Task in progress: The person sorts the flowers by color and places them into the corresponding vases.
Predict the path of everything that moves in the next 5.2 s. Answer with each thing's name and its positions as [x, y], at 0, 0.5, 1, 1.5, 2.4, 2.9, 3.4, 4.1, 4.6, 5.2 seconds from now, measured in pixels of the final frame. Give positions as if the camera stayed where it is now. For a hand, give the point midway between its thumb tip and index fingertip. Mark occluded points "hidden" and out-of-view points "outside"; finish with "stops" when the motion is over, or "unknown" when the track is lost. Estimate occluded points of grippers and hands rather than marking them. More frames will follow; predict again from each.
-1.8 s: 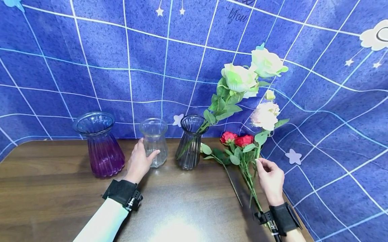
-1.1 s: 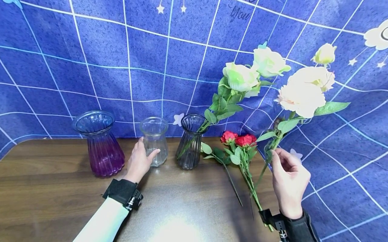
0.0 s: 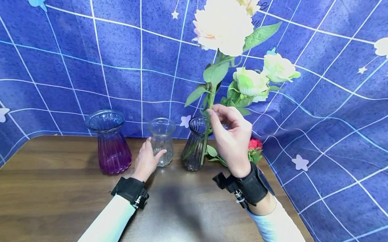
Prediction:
pale pink peony spray with bud: [216, 73] [203, 65] [193, 67] [189, 75] [187, 91] [182, 99] [179, 103] [178, 113] [180, 117] [179, 120]
right hand: [206, 111] [190, 98] [178, 91] [176, 97] [175, 108] [171, 114] [167, 119] [165, 129] stops

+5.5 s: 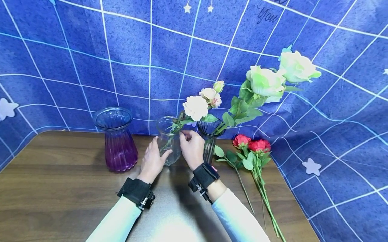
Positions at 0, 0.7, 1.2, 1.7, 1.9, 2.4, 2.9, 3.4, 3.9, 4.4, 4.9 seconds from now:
single pale pink rose: [232, 162] [232, 162] [232, 162] [232, 162] [234, 163] [237, 164] [249, 160] [259, 159] [248, 157] [221, 132] [204, 88]
right hand: [177, 132] [195, 155] [228, 169] [237, 180] [235, 180] [241, 180] [250, 179] [259, 180] [244, 179] [218, 160] [198, 117]

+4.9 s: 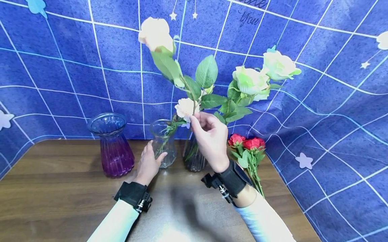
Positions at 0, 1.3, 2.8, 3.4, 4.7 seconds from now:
single pale pink rose: [190, 89] [174, 91] [170, 121] stops
left hand: [154, 146] [155, 147] [155, 147] [154, 146] [119, 154]
right hand: [188, 117] [170, 112] [163, 133] [173, 141] [245, 167]

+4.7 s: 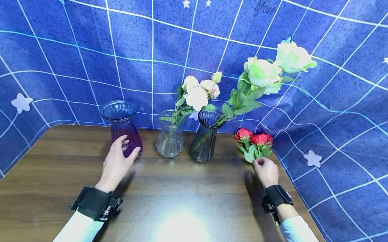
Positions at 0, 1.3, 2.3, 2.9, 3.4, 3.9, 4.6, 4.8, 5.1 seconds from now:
red rose: [252, 158] [251, 157] [315, 133] [259, 96] [187, 40] [152, 15] [140, 33] [138, 45] [138, 56]
left hand: [128, 142] [116, 135] [117, 135] stops
right hand: [251, 161] [251, 168] [293, 150] [238, 128] [172, 72] [140, 45] [129, 63] [127, 72] [127, 82]

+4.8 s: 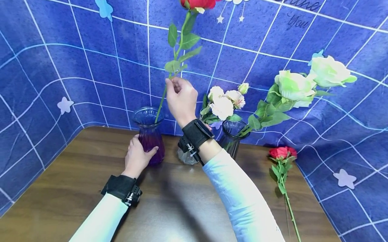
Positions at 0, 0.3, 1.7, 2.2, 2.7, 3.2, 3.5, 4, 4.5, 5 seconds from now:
red rose: [176, 57] [174, 67] [168, 100] stops
right hand: [163, 82] [161, 90] [155, 116] [157, 117] [156, 120] [181, 129] [202, 136] [254, 144] [286, 158] [293, 175]

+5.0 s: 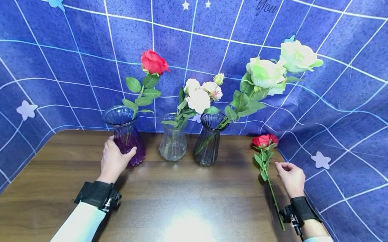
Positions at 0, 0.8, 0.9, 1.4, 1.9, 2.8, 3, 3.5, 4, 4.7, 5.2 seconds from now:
red rose: [266, 170] [266, 170] [266, 170] [265, 170] [269, 166] [290, 146] [290, 142] [291, 138] [270, 125] [225, 119] [197, 95]
right hand: [273, 164] [268, 187] [268, 187] [266, 184] [270, 180] [280, 165] [279, 163] [278, 159] [254, 154] [213, 146] [185, 125]

